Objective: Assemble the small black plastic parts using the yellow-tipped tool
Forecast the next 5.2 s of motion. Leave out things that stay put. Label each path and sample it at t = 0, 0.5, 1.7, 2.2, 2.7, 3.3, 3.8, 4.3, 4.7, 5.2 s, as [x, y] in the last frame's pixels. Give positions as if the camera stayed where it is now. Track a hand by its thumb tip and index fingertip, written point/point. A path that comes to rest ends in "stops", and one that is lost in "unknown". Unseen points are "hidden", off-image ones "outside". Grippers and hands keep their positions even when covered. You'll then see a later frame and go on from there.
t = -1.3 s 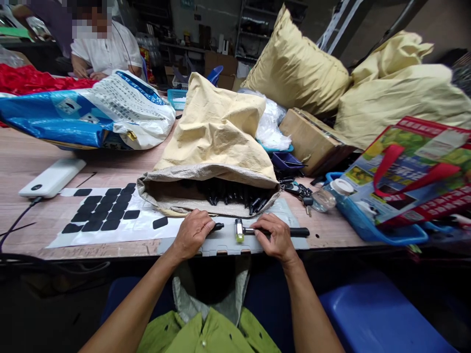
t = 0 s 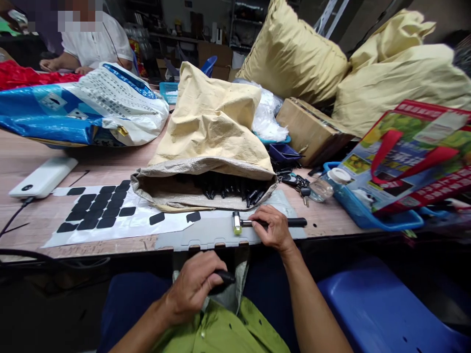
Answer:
yellow-tipped mallet with black handle: [266, 223] [267, 224] [267, 223] [267, 223] [267, 228] [250, 241] [256, 241] [253, 241] [264, 240] [270, 222]
small black plastic part: [223, 276] [208, 269] hidden hidden hidden hidden hidden hidden hidden hidden
small black plastic part: hidden hidden [193, 194] [215, 223] [216, 221] [211, 222] [212, 222] [212, 222] [215, 222] [214, 214]
left hand: [219, 272]/[225, 274] [210, 269]/[207, 269] [197, 199]/[192, 200] [214, 226]/[212, 221] [217, 225]/[217, 218] [218, 226]/[214, 222] [217, 226]/[216, 221] [216, 227]/[216, 221] [216, 227]/[216, 221] [210, 212]/[213, 217]
right hand: [254, 221]/[249, 222] [254, 222]/[250, 222] [254, 222]/[250, 223] [254, 223]/[251, 222] [252, 223]/[248, 220] [231, 228]/[223, 218] [241, 229]/[232, 219] [234, 228]/[227, 219] [248, 226]/[242, 217] [257, 221]/[248, 217]

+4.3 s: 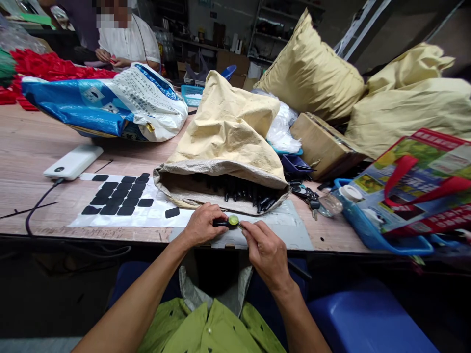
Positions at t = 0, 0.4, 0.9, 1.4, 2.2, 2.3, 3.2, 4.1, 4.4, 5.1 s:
yellow-tipped mallet with black handle: [265, 246] [274, 246] [280, 229] [281, 231] [281, 231] [281, 231] [281, 230] [263, 245] [270, 239] [275, 246]
left hand: [226, 229]/[226, 222] [226, 228]/[227, 222] [223, 213]/[225, 218] [226, 218]/[222, 226] [223, 220]/[228, 222] stops
right hand: [246, 231]/[240, 222] [259, 230]/[254, 221] [266, 227]/[259, 222] [229, 230]/[231, 215] [227, 225]/[232, 224] [227, 228]/[233, 223] [270, 227]/[269, 222] [259, 233]/[248, 217] [265, 230]/[258, 214] [268, 236]/[262, 219]

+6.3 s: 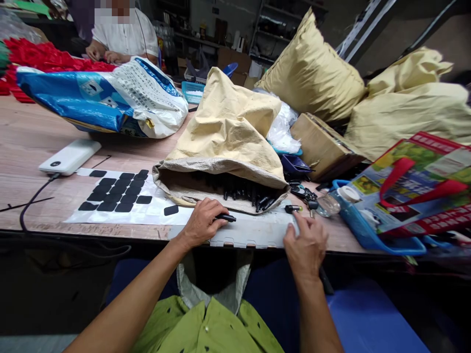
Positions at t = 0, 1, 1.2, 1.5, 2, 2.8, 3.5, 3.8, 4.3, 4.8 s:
yellow-tipped mallet with black handle: [303, 240] [308, 243] [308, 243] [308, 243] [308, 243] [308, 243] [308, 243] [308, 243] [312, 242] [261, 250]
small black plastic part: hidden hidden hidden hidden hidden hidden [234, 216] [229, 218] [227, 220] [226, 221]
left hand: [226, 219]/[227, 216] [220, 217]/[225, 216] [222, 218]/[227, 214] [221, 218]/[226, 217] [234, 226]/[239, 229] [258, 205]/[258, 207] [234, 219]/[233, 215] [229, 222]/[230, 216] [225, 223]/[227, 218] [227, 225]/[227, 221]
right hand: [291, 223]/[291, 212] [228, 214]/[229, 223] [228, 216]/[228, 220] [229, 214]/[229, 224] [276, 214]/[257, 220] [244, 231]/[245, 240] [244, 230]/[245, 241] [281, 228]/[281, 226] [308, 235]/[306, 234] [256, 243]/[256, 224]

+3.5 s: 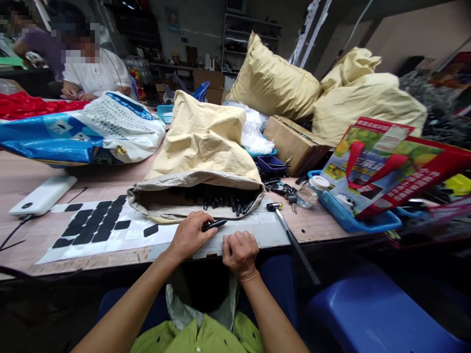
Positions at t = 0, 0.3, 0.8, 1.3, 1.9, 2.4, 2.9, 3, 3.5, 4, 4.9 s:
yellow-tipped mallet with black handle: [291, 238] [291, 238] [295, 235] [238, 253] [235, 253] [279, 243] [286, 240] [284, 245] stops
small black plastic part: [215, 225] [210, 227] [208, 230] [208, 231] [208, 230] [209, 228] [208, 229] [209, 229] [211, 231] [205, 228] [208, 229]
left hand: [215, 227]/[214, 224] [211, 231]/[211, 225] [207, 233]/[208, 228] [209, 235]/[209, 231] [209, 234]/[210, 230] [205, 223]/[205, 234] [204, 223]/[203, 238] [204, 223]/[203, 239] [209, 231]/[211, 232] [201, 229]/[206, 230] [205, 227]/[205, 235]
right hand: [225, 237]/[228, 247] [258, 227]/[259, 225] [290, 229]/[290, 228] [233, 246]/[233, 228] [230, 249]/[227, 228] [275, 238]/[274, 219] [275, 229]/[276, 216] [252, 225]/[252, 210] [213, 232]/[213, 234] [209, 224]/[213, 237] [211, 224]/[214, 237]

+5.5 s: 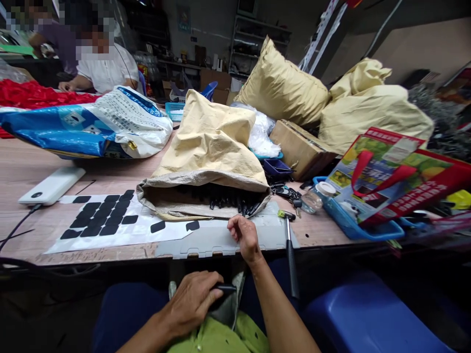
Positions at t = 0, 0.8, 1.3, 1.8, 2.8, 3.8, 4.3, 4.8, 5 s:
yellow-tipped mallet with black handle: [290, 249] [290, 249] [290, 249] [290, 249] hidden [247, 255] [294, 254] [286, 243] [289, 244]
small black plastic part: hidden [210, 192] [206, 211] [223, 232] [217, 230] stops
left hand: [221, 287]/[222, 288] [218, 191]/[212, 190] [208, 214]/[204, 216] [212, 239]/[231, 224] [217, 235]/[216, 229] [217, 235]/[217, 230] [218, 228]/[218, 228] [216, 224]/[216, 231] [216, 225]/[215, 232]
right hand: [240, 217]/[228, 228] [232, 225]/[228, 236] [230, 225]/[228, 236] [235, 224]/[230, 235] unknown

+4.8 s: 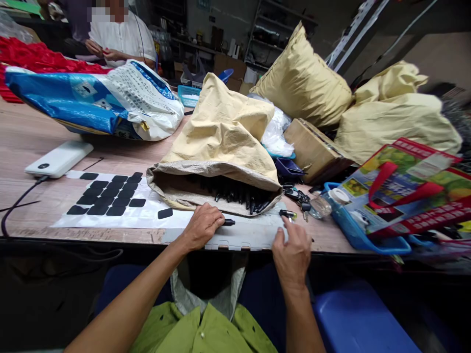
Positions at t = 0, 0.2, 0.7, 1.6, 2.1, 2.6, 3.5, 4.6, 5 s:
left hand: [224, 219]/[223, 226] [224, 219]/[222, 226] [222, 216]/[221, 223] [221, 218]/[221, 224] [223, 217]/[223, 223] [224, 218]/[223, 222] [226, 226]/[226, 224] [222, 228]/[220, 232] [222, 229]/[220, 232]
right hand: [280, 229]/[280, 218] [251, 223]/[244, 222] [226, 213]/[228, 228] [230, 213]/[229, 231] [242, 213]/[229, 230] [235, 215]/[230, 229] [228, 215]/[228, 231] [229, 217]/[229, 234] [227, 218]/[230, 236]

